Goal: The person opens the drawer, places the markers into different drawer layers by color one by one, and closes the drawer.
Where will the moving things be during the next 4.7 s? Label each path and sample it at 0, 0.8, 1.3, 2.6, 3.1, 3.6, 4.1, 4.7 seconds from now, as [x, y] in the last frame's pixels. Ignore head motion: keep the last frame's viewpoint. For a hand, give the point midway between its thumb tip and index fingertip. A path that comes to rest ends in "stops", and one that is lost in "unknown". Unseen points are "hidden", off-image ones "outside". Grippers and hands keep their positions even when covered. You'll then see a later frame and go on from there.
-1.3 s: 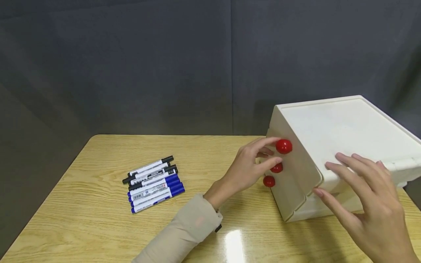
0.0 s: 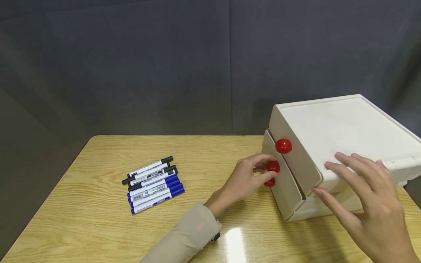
white drawer with red knob: [282, 169] [276, 172] [271, 172] [264, 174] stops
left hand: [273, 165] [260, 167] [251, 167] [234, 170] [230, 171] [230, 170] [225, 170] [211, 173]

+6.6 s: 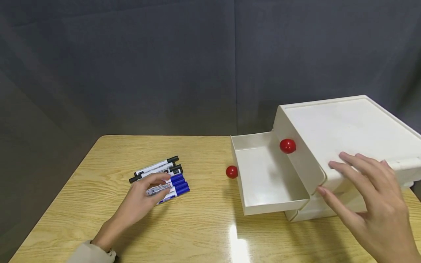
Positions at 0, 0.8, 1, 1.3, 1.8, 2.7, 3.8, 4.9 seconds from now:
white marker with blue cap: [164, 199] [164, 199] [164, 199] [164, 199] [164, 200] [164, 201] [179, 187] [207, 173]
left hand: [174, 181] [163, 187] [162, 189] [159, 191] [157, 196] [159, 204] [173, 188] [196, 173]

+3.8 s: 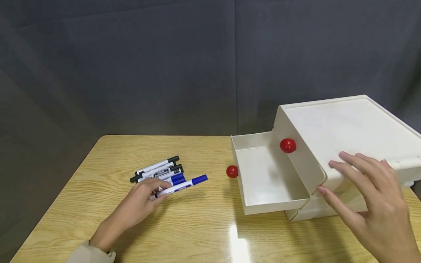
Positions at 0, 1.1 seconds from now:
white marker with blue cap: [180, 187] [207, 172]
left hand: [173, 188] [197, 173]

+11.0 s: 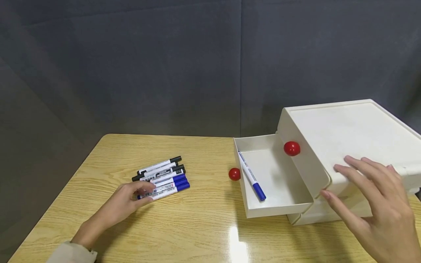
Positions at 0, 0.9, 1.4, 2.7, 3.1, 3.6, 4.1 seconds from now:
white marker with blue cap: [164, 194] [164, 195] [164, 197] [173, 194] [178, 190] [183, 184] [189, 178]
left hand: [159, 191] [160, 197] [160, 198] [167, 192] [171, 189] [176, 184] [182, 178]

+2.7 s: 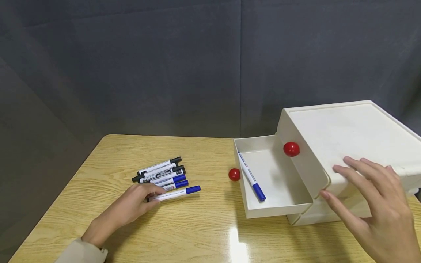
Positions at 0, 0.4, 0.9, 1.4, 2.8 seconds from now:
white marker with blue cap: [173, 194] [178, 190] [182, 184] [189, 178] [214, 166]
left hand: [167, 193] [171, 189] [176, 184] [182, 178] [202, 164]

